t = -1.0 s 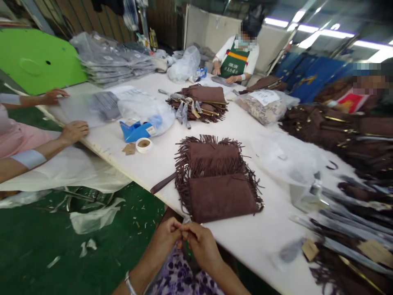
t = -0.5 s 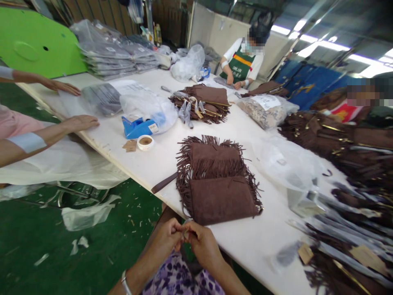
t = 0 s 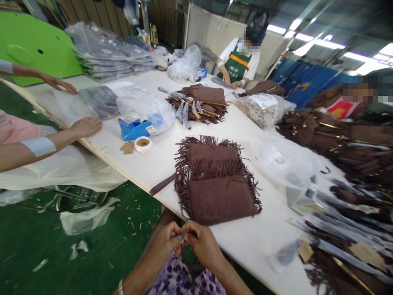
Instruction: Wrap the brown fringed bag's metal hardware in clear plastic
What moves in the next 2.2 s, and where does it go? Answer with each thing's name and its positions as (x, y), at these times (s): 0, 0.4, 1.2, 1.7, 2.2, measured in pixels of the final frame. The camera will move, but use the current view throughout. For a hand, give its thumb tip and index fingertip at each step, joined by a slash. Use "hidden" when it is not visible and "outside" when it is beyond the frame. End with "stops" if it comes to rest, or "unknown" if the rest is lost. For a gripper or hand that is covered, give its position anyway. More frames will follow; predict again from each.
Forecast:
small clear plastic wrap: (182, 237) (185, 236) (186, 229) stops
left hand: (183, 240)/(181, 238) (186, 231)/(183, 237) stops
right hand: (190, 238)/(182, 237) (190, 237)/(182, 237) (193, 242)/(191, 237) (189, 238)/(189, 237) (190, 247)/(188, 243)

